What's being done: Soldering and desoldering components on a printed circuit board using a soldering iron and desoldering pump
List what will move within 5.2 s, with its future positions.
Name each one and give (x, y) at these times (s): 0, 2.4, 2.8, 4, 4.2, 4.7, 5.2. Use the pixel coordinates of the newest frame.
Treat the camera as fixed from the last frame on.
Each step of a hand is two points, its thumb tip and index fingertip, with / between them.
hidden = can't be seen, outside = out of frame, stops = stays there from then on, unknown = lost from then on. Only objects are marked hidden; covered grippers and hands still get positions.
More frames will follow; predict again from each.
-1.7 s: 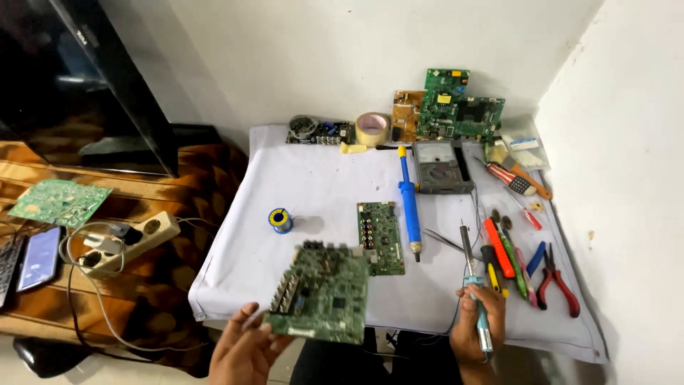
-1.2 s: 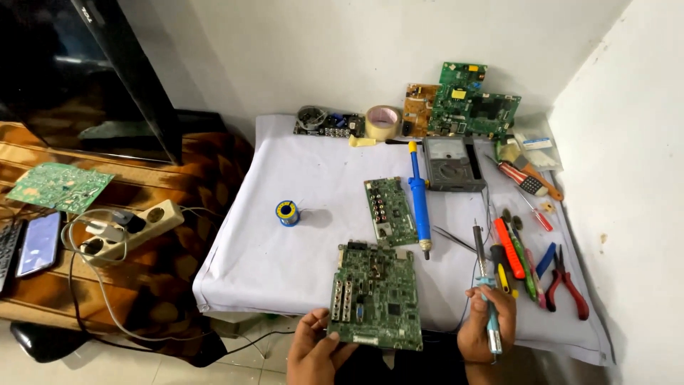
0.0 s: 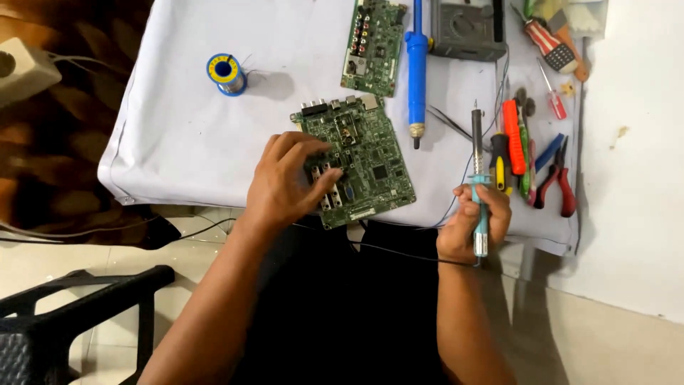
large green circuit board: (354, 160) (310, 165) (308, 154) (294, 141) stops
soldering iron with light blue handle: (480, 184) (496, 205) (563, 257) (425, 229) (426, 230) (429, 241) (424, 236)
left hand: (339, 174)/(329, 149) (318, 215)/(316, 171) (331, 205)/(317, 168) (273, 153)/(267, 134) (276, 152)/(269, 133) (277, 140)/(269, 134) (276, 140)/(270, 133)
right hand: (473, 206)/(481, 191) (497, 244)/(486, 234) (577, 283)/(578, 276) (437, 231)/(419, 233) (440, 229)/(419, 240) (441, 242)/(423, 251) (438, 236)/(421, 247)

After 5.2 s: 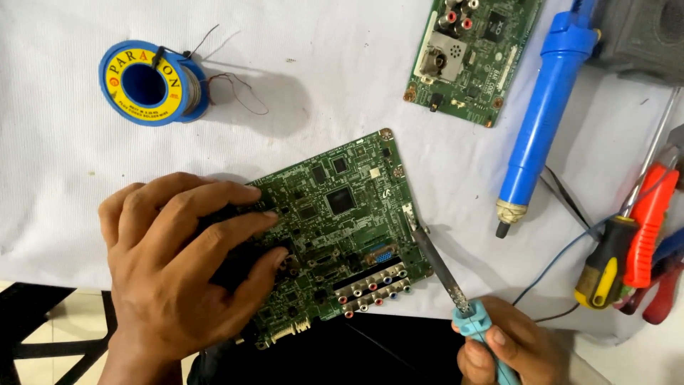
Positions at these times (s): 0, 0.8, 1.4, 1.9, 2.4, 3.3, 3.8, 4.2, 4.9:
large green circuit board: (325, 235) (323, 236) (321, 251) (260, 365) (340, 306) (335, 286) (333, 275) (325, 266) (318, 251)
soldering iron with light blue handle: (470, 319) (470, 317) (550, 309) hidden hidden outside (542, 317) (510, 336) (489, 329)
left hand: (281, 238)/(269, 221) (281, 243)/(268, 224) (279, 253)/(265, 234) (190, 357)/(170, 327) (281, 305)/(266, 278) (282, 288)/(278, 270) (279, 271)/(268, 257) (281, 270)/(265, 254) (270, 263)/(257, 246)
right hand: (492, 335)/(461, 328) (493, 334)/(464, 325) (582, 348)/(579, 326) unknown

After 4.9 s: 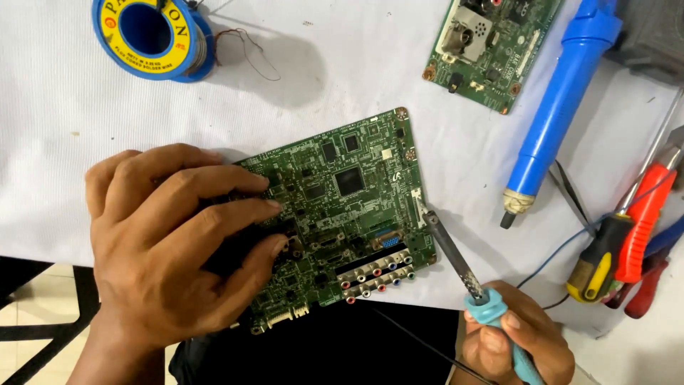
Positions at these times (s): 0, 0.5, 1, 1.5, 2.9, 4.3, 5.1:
large green circuit board: (331, 218) (334, 214) (337, 208) (332, 202) stops
soldering iron with light blue handle: (485, 306) (482, 308) (483, 315) stops
right hand: (500, 336)/(507, 319) (493, 328)/(504, 307) (499, 339)/(508, 319) (497, 343)/(504, 318) stops

